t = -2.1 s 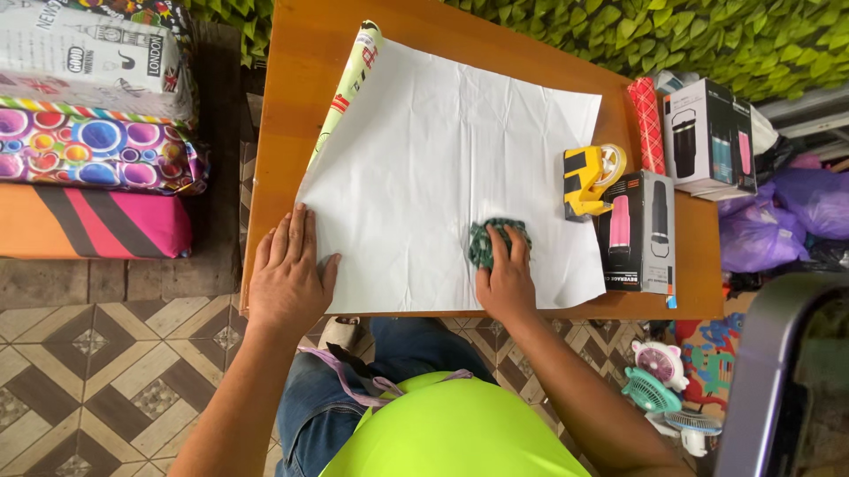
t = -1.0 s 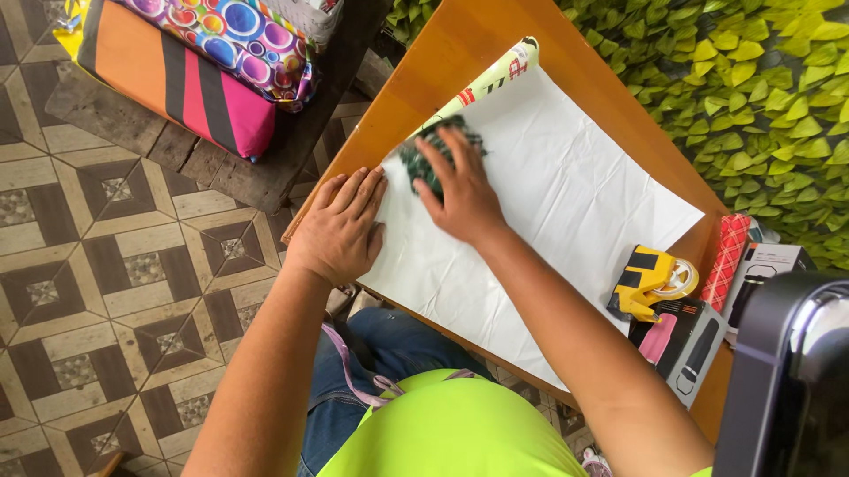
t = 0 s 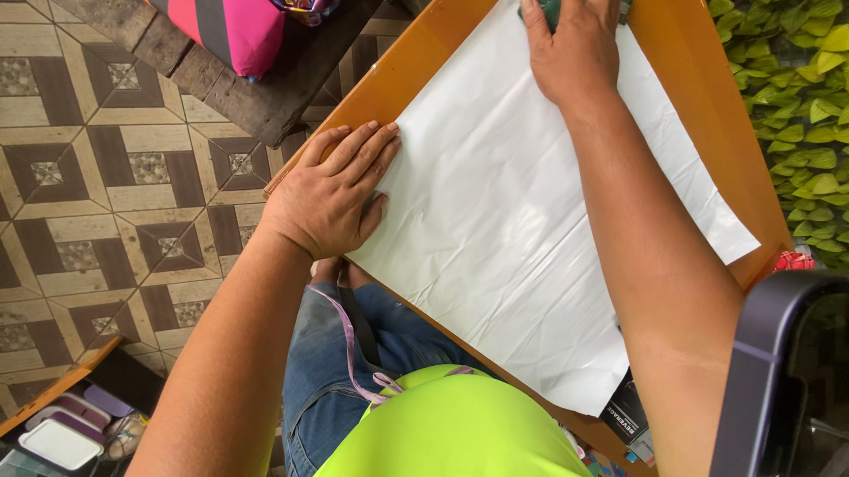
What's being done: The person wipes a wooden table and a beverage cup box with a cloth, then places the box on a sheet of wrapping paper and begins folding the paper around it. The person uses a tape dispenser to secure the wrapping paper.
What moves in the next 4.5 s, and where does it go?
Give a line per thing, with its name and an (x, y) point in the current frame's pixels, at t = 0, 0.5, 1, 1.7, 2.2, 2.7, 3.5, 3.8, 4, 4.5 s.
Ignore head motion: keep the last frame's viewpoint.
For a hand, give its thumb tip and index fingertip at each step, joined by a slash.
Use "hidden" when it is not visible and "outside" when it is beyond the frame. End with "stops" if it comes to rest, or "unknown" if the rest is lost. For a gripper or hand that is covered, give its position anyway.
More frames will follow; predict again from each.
green plaid cloth: (557, 8) (530, 17) (561, 49) (546, 100) (533, 148) (488, 204) (608, 262) (614, 291) (623, 303) (615, 331)
wrapping paper sheet with white back: (544, 205) (538, 201) (542, 200) (570, 192) (564, 181) (575, 187) stops
left hand: (383, 198)/(391, 141) (382, 191)/(390, 135) (385, 186)/(391, 128) (393, 169)/(410, 111) (398, 163)/(417, 113) (409, 156)/(424, 102) (420, 148)/(440, 103) (422, 146)/(442, 109) (423, 147)/(440, 107) (425, 146)/(440, 97)
right hand: (522, 12)/outside (493, 41)/outside (525, 49)/(561, 12) (496, 130)/(529, 77) (490, 184)/(515, 133) (449, 246)/(466, 201) (571, 261)/(614, 240) (581, 293)/(625, 276) (590, 299)/(634, 287) (585, 328)/(627, 315)

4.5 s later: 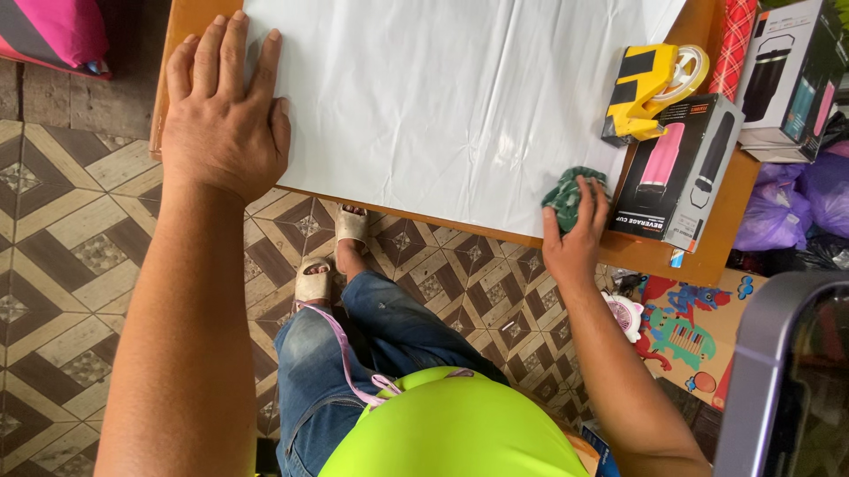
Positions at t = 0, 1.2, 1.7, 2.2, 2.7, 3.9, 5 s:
green plaid cloth: (574, 197) outside outside outside outside outside (233, 141)
wrapping paper sheet with white back: (451, 69) (451, 73) (446, 68) (455, 82) (435, 87) (394, 90) (438, 64)
left hand: (277, 101)/(258, 37) (274, 131)/(255, 64) (272, 135)/(252, 64) (270, 147)/(254, 79) (256, 156)/(224, 83) (252, 167)/(204, 92) (237, 90)/(195, 29)
right hand: (546, 208)/(580, 176) (556, 4)/outside (610, 11)/outside outside outside outside (268, 215)/(209, 162)

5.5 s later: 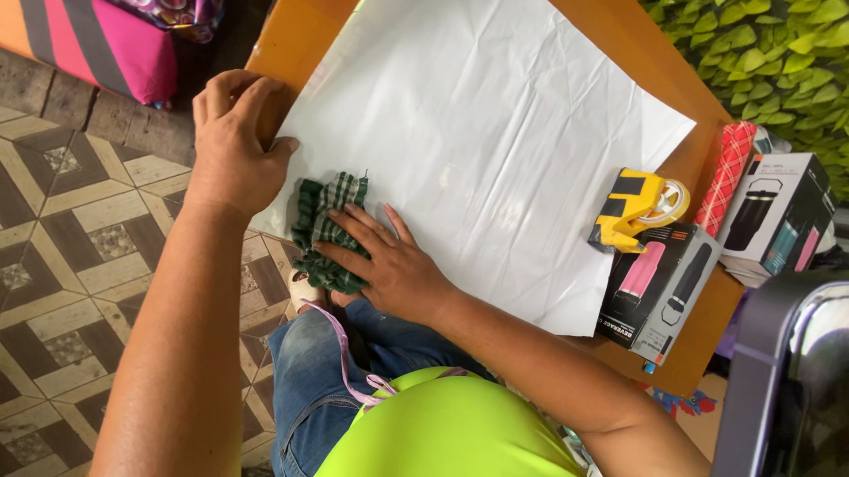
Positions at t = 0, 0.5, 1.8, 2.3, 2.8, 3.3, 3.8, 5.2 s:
green plaid cloth: (332, 231) (561, 268) (654, 373) (694, 341) (690, 350) stops
wrapping paper sheet with white back: (471, 162) (491, 148) (528, 149) (527, 167) (524, 164) (525, 157) (503, 111) (575, 139)
gray and black beverage cup box: (659, 289) (659, 289) (659, 289) (684, 295) (701, 298) (701, 298) (698, 277) (535, 210)
yellow tape dispenser: (638, 209) (638, 209) (638, 209) (638, 209) (646, 212) (671, 208) (685, 217) (685, 217)
left hand: (290, 148)/(276, 85) (293, 143)/(284, 82) (315, 167)/(330, 113) (307, 168)/(324, 119) (342, 181)/(363, 130) (359, 199)/(354, 142) (373, 208)/(344, 144) (441, 285)/(474, 247)
right hand: (348, 286)/(319, 244) (525, 304)/(529, 267) (614, 370)/(623, 363) (622, 325)/(654, 330) (615, 233)/(646, 238) (629, 229)/(666, 236) (675, 279)/(732, 287) (542, 281)/(584, 212)

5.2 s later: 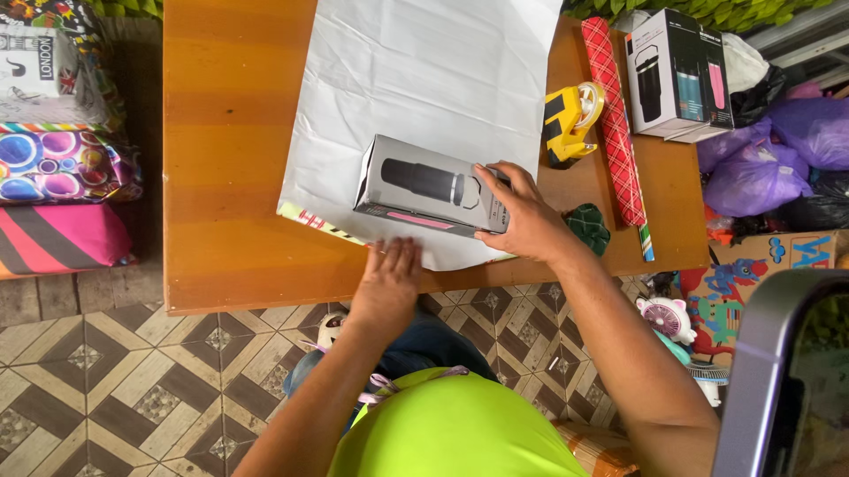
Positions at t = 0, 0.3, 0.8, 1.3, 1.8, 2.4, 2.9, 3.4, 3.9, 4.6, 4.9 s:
green plaid cloth: (588, 228) (588, 228) (600, 220) (610, 213) (465, 159) (447, 172) (582, 215) (601, 231) stops
wrapping paper sheet with white back: (424, 117) (421, 121) (404, 119) (416, 102) (416, 102) (416, 102) (416, 102) (416, 116) (413, 102) stops
gray and black beverage cup box: (432, 187) (432, 189) (440, 189) (445, 185) (449, 183) (457, 189) (458, 188) (451, 197) stops
left hand: (402, 287)/(413, 242) (361, 275)/(360, 256) (385, 281)/(382, 251) (406, 191)/(378, 132) (408, 200)/(389, 145) (386, 208)/(383, 152) (399, 213)/(374, 168) (367, 260)/(365, 252) (360, 259)/(357, 250) (372, 242)/(376, 226) (407, 268)/(413, 215)
right hand: (479, 240)/(476, 167) (481, 236)/(474, 165) (543, 217)/(570, 168) (597, 214)/(621, 198) (447, 182)/(459, 137) (429, 196)/(440, 148) (568, 227)/(607, 193) (511, 246)/(519, 230) (523, 244)/(524, 239) (520, 237)/(523, 237) (520, 234)/(523, 232)

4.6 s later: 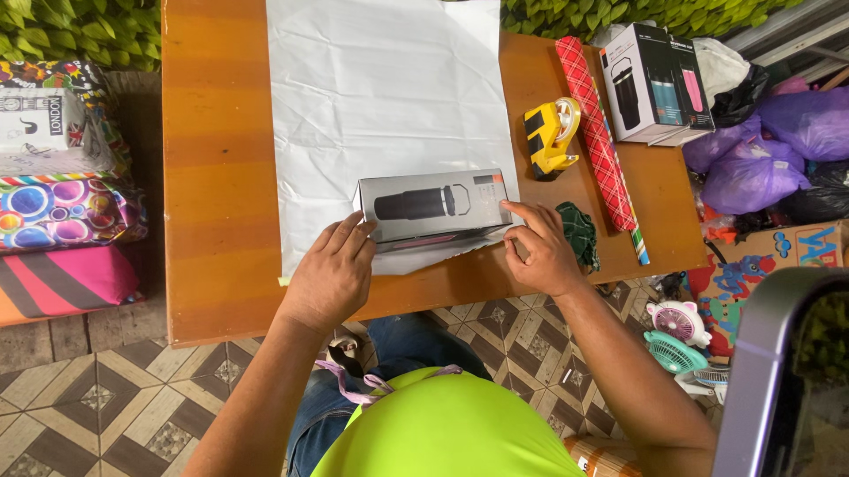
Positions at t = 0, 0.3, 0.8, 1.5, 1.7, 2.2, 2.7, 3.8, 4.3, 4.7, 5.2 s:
gray and black beverage cup box: (435, 209) (437, 207) (440, 193) (440, 199) (437, 199) (436, 199) (433, 192) (433, 180) stops
left hand: (364, 258)/(368, 242) (400, 281)/(402, 229) (411, 256)/(404, 201) (396, 240)/(408, 211) (400, 258)/(410, 230) (420, 259)/(427, 240) (390, 249)/(394, 234) (391, 204)/(387, 203) (387, 206)/(383, 202) (384, 208)/(381, 203) (323, 206)/(311, 202)
right hand: (509, 243)/(511, 242) (509, 241)/(511, 238) (513, 227)/(514, 224) (493, 232)/(502, 225) (494, 226)/(501, 222) (498, 224)/(503, 220) (497, 225)/(504, 218) (500, 215)/(506, 209) (511, 199)/(517, 196) (486, 215)/(484, 203) (479, 217)/(467, 202)

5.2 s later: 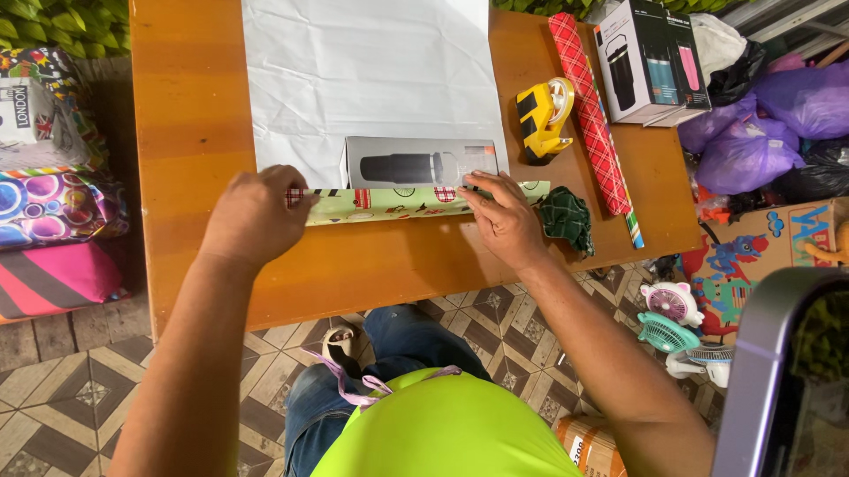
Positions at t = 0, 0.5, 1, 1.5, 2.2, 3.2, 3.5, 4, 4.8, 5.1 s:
left hand: (309, 198)/(297, 194) (413, 232)/(419, 187) (404, 229)/(411, 185) (400, 229)/(398, 194) (399, 230)/(394, 197) (399, 232)/(395, 200) (401, 234)/(395, 202) (399, 235)/(396, 201) (396, 232)/(394, 200) (396, 228)/(392, 197)
right hand: (471, 204)/(458, 190) (479, 201)/(464, 189) (465, 187)/(465, 175) (568, 145)/(566, 144) (554, 131)/(554, 130) (580, 139)/(578, 149) (570, 148)/(571, 159) (560, 152)/(558, 164) (562, 164)/(557, 171) (478, 192)/(486, 190)

